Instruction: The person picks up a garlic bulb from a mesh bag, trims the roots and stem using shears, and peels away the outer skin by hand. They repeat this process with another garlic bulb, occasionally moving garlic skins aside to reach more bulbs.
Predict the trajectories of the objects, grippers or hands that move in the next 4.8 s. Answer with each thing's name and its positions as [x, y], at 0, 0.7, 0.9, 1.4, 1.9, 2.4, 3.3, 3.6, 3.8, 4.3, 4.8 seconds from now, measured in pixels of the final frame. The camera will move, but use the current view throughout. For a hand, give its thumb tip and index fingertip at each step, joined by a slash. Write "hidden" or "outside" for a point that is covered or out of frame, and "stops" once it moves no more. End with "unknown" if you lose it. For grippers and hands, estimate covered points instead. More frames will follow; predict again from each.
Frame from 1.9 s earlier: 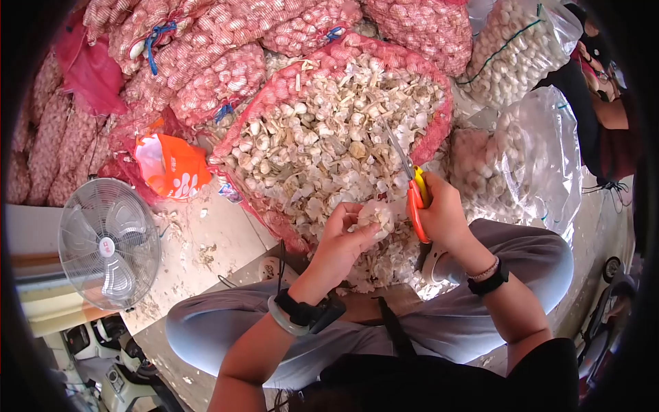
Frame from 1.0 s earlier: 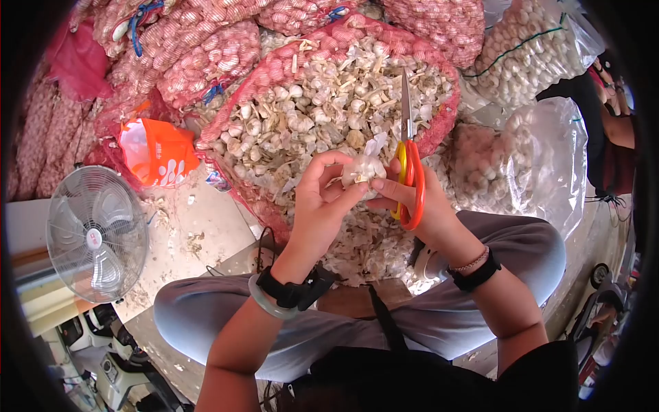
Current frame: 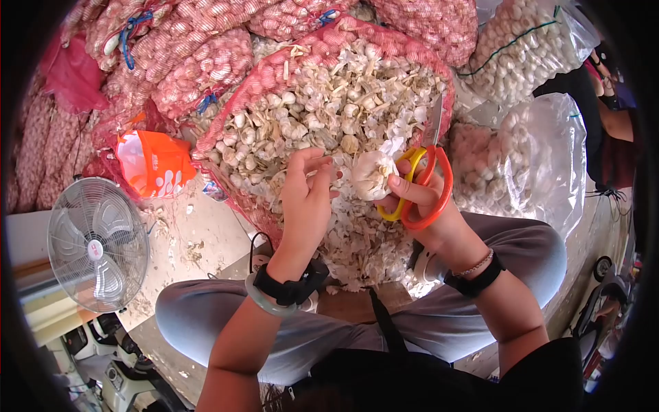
white garlic bulb: [373, 176] [370, 190] [369, 191] [365, 190] [374, 186] [359, 184] [365, 197] [365, 203] [366, 204] [375, 190] [375, 196]
shears with orange and yellow handles: [427, 156] [420, 163] [420, 162] [420, 162] [424, 158] [424, 161] [418, 171] [414, 172] [417, 171] [428, 167] [425, 170]
left hand: [326, 165]/[324, 156] [364, 191]/[366, 178] [362, 189]/[366, 183] [327, 168]/[330, 171] [364, 180]/[365, 155] [353, 179]/[364, 159] [340, 177]/[339, 188] [336, 176]/[337, 187] [318, 172]/[321, 182] [375, 196]/[374, 168] [366, 191]/[369, 179]
right hand: [390, 181]/[405, 168] [380, 191]/[400, 178] [378, 194]/[400, 177] [381, 192]/[401, 179] [381, 194]/[406, 175] [377, 199]/[402, 172] [372, 206]/[398, 186] [370, 212]/[394, 192] [370, 212]/[391, 191] [385, 196]/[408, 180] [381, 197]/[404, 185]

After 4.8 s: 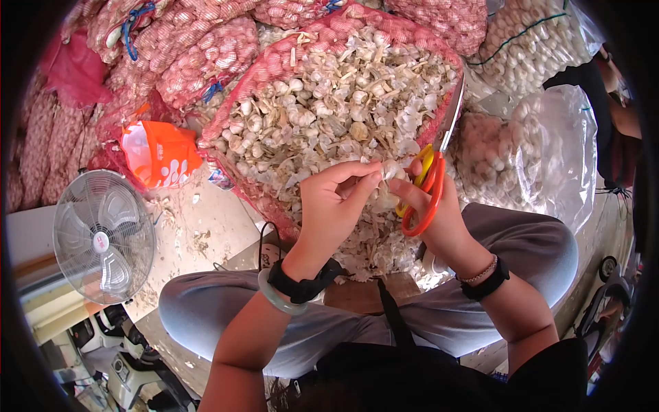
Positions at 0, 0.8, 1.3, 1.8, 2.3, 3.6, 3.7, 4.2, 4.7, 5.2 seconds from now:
left hand: [376, 177]/[380, 165] [371, 183]/[376, 160] [358, 168]/[367, 153] [368, 169]/[359, 183] [359, 157]/[361, 156] [373, 176]/[380, 161] [374, 174]/[380, 162] [362, 164]/[365, 163] [352, 154]/[349, 134] [375, 184]/[380, 157]
right hand: [392, 184]/[416, 172] [389, 179]/[414, 167] [395, 177]/[415, 166] [400, 170]/[417, 163] [401, 171]/[417, 164] [393, 177]/[413, 166] [393, 176]/[413, 166] [389, 186]/[409, 172] [401, 173]/[416, 167] [396, 173]/[415, 169]

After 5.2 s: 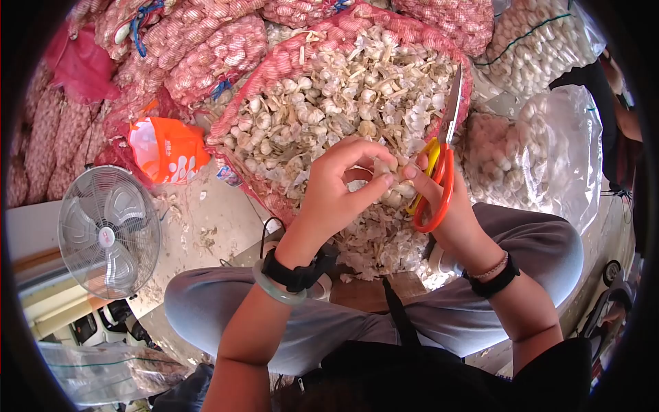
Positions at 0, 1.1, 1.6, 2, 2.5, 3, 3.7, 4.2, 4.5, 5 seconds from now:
shears with orange and yellow handles: [444, 148] [440, 144] [441, 147] [445, 147] [456, 150] [458, 150] [451, 150] [463, 141] [458, 140] [442, 144]
left hand: [385, 179]/[390, 153] [382, 180]/[387, 176] [382, 176]/[384, 171] [358, 156]/[358, 154] [386, 168]/[380, 150] [393, 176]/[393, 162] [362, 165]/[375, 173] [376, 170]/[375, 192] [361, 154]/[365, 175] [394, 172]/[400, 157]
right hand: [406, 169]/[424, 165] [407, 164]/[425, 163] [407, 165]/[426, 167] [413, 164]/[420, 164] [412, 165]/[426, 163] [410, 170]/[429, 162] [406, 173]/[422, 164] [418, 163]/[433, 157] [413, 162]/[429, 156] [394, 187]/[417, 163]

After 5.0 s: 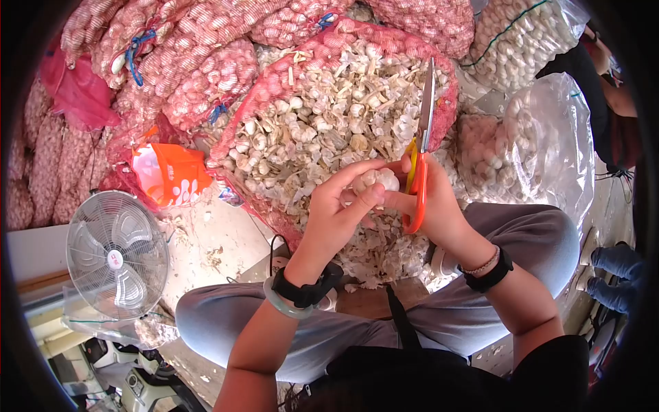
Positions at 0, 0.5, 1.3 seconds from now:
white garlic bulb: [376, 186] [378, 193] [366, 197]
shears with orange and yellow handles: [420, 152] [423, 155] [394, 185]
left hand: [376, 184]/[382, 169] [357, 174]/[367, 176] [341, 166]/[368, 177]

